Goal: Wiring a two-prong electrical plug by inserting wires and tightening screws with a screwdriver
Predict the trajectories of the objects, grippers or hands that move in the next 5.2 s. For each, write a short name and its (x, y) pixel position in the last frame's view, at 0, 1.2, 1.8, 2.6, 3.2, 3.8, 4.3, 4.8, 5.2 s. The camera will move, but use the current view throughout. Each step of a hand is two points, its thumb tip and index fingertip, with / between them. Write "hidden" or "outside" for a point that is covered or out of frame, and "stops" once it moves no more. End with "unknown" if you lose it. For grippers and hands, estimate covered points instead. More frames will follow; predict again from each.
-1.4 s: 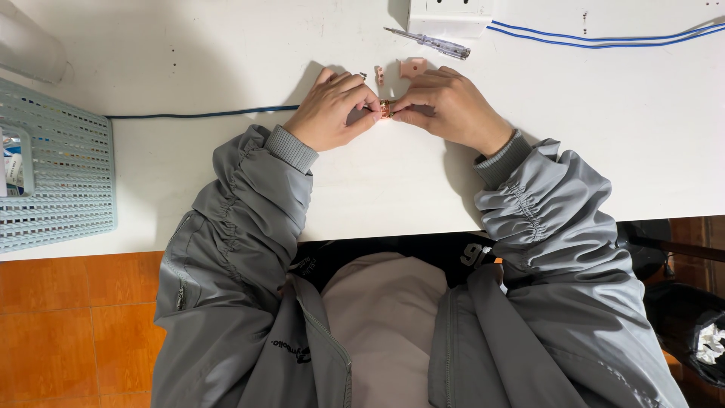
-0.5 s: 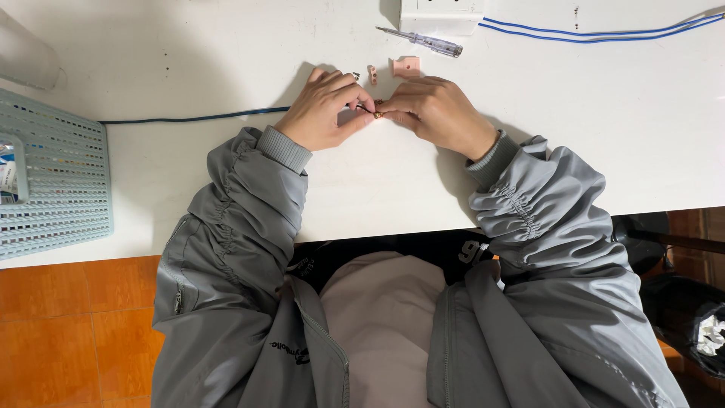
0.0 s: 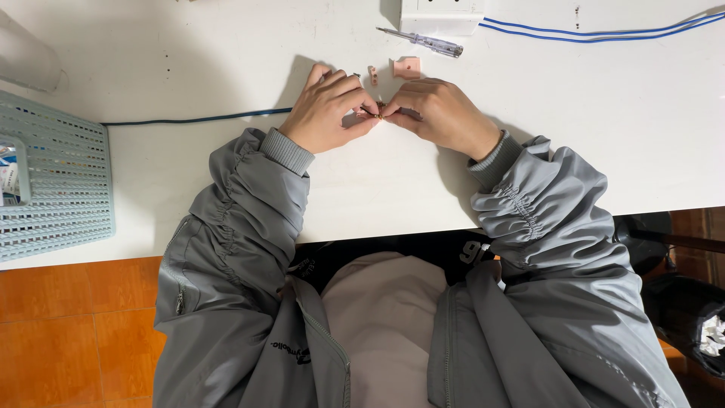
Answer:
clear-handled tester screwdriver: (425, 42) (425, 42) (425, 42) (425, 42) (425, 42) (425, 42) (424, 44) (430, 45) (391, 73)
left hand: (377, 116)/(371, 111) (360, 119)/(368, 110) (360, 119)/(370, 107) (355, 122)/(365, 81) (356, 120)/(363, 81) (366, 122)/(367, 81) (375, 88)/(370, 72) (376, 119)/(377, 103) (378, 121)/(367, 109)
right hand: (387, 121)/(384, 115) (375, 118)/(378, 109) (371, 117)/(375, 112) (372, 119)/(377, 114) (374, 116)/(379, 110) (374, 121)/(383, 103) (434, 57)/(442, 41) (423, 50)/(425, 35) (405, 71)/(398, 29)

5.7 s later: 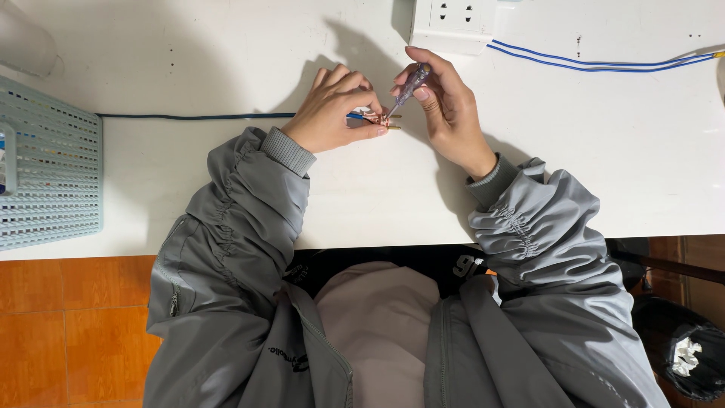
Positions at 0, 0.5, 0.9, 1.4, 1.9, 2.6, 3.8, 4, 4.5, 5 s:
pink plug cover: hidden hidden hidden hidden hidden (415, 87) (379, 118) (381, 116) (384, 119) (380, 111)
clear-handled tester screwdriver: (407, 91) (396, 100) (403, 97) (406, 95) (406, 98) (462, 68) (426, 101) (428, 98) (432, 97) (437, 94)
left hand: (383, 132)/(374, 117) (384, 134)/(367, 119) (386, 130)/(373, 116) (387, 130)/(377, 117) (389, 131)/(375, 115) (376, 103)/(375, 84) (369, 95)/(363, 96) (382, 119)/(375, 109) (383, 123)/(379, 117) (383, 114)/(382, 97)
right hand: (418, 87)/(410, 53) (403, 101)/(388, 72) (401, 98)/(397, 70) (399, 98)/(395, 65) (404, 94)/(394, 67) (429, 72)/(432, 41) (379, 133)/(382, 113) (378, 134)/(383, 111) (383, 132)/(391, 110) (384, 123)/(390, 99)

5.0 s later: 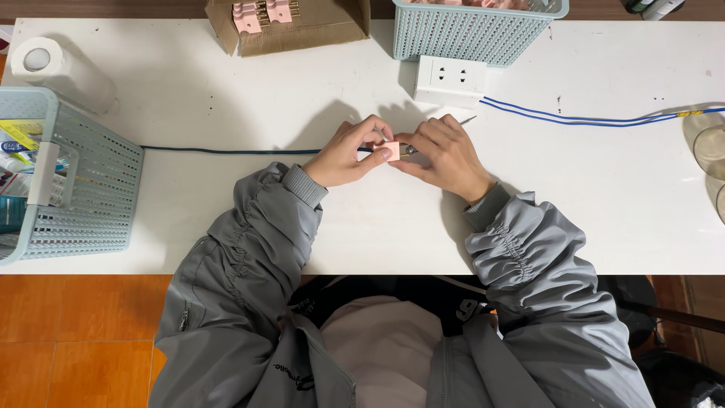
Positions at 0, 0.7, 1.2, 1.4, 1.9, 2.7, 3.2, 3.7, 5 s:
pink two-prong plug body: (389, 151) (387, 147) (388, 148) (390, 140) (356, 88) (353, 81) (335, 68) (360, 89) (380, 109)
pink plug cover: (389, 150) (387, 146) (387, 148) (389, 140) (356, 88) (353, 82) (335, 69) (360, 91) (380, 110)
clear-handled tester screwdriver: (437, 136) (437, 135) (436, 136) (435, 137) (414, 129) (411, 122) (401, 121) (400, 121) (438, 109)
dark blue cable: (252, 151) (249, 153) (247, 153) (248, 154) (241, 154) (246, 156) (240, 160) (245, 159) (237, 167)
left hand: (390, 153)/(390, 139) (387, 148)/(392, 136) (385, 146)/(390, 135) (392, 165)/(397, 134) (354, 98)/(351, 80) (350, 94)/(348, 79) (334, 81)/(330, 68) (359, 99)/(357, 89) (368, 112)/(374, 111)
right hand: (391, 160)/(398, 140) (389, 158)/(395, 135) (387, 160)/(393, 139) (390, 154)/(400, 135) (381, 137)/(390, 115) (372, 127)/(377, 124) (367, 130)/(369, 119) (363, 132)/(368, 127) (427, 101)/(419, 89)

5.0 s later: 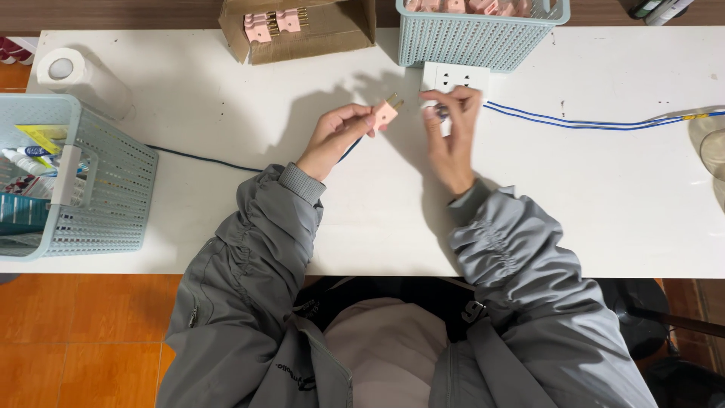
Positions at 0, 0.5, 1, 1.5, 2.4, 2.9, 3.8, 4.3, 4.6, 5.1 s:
pink two-prong plug body: (385, 113) (368, 96) (374, 99) (380, 105) (384, 111) (384, 110) (379, 106) (375, 108) (377, 109) (393, 129)
pink plug cover: (385, 114) (368, 97) (374, 100) (381, 106) (386, 112) (385, 112) (380, 107) (376, 109) (378, 110) (393, 129)
clear-handled tester screwdriver: (442, 113) (428, 123) (418, 131) (415, 124) (419, 127) (419, 126) (418, 128) (407, 134) (421, 128) (420, 127)
dark blue cable: (247, 169) (242, 170) (247, 168) (250, 169) (247, 169) (247, 169) (247, 170) (247, 172) (248, 174) (266, 152)
left hand: (374, 117)/(380, 116) (359, 103)/(364, 97) (364, 109)/(372, 103) (379, 121)/(371, 112) (384, 128)/(375, 119) (383, 127)/(376, 119) (378, 122)/(371, 113) (375, 121)/(367, 116) (372, 119)/(369, 111) (384, 137)/(389, 132)
right hand: (431, 106)/(423, 94) (422, 128)/(433, 109) (417, 133)/(417, 123) (422, 125)/(418, 123) (422, 124)/(419, 126) (421, 125)/(418, 127) (414, 133)/(419, 127) (407, 139)/(404, 143) (417, 127)/(419, 123) (426, 123)/(432, 104)

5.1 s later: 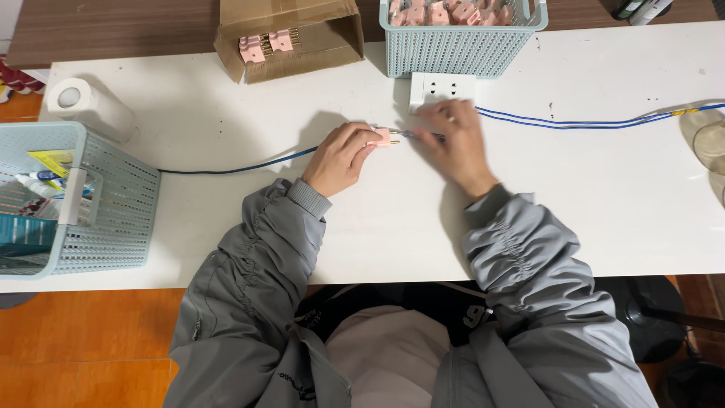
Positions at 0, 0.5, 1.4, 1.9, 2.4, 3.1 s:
pink two-prong plug body: (381, 137) (378, 143) (368, 154) stops
pink plug cover: (381, 137) (378, 143) (368, 154) stops
white socket box with blue wires: (443, 92) (441, 99) (386, 165) (384, 169) (387, 168) (376, 170)
dark blue cable: (258, 165) (253, 158) (256, 145) (255, 155) (253, 162) (244, 165)
left hand: (373, 145)/(378, 140) (371, 145)/(381, 140) (373, 154)/(364, 158) (381, 159)/(372, 159) (381, 167)/(377, 133) (381, 169)/(361, 145)
right hand: (413, 129)/(418, 111) (423, 118)/(444, 72) (375, 186)/(382, 135) (374, 190)/(381, 133) (383, 190)/(387, 140) (399, 165)/(370, 153)

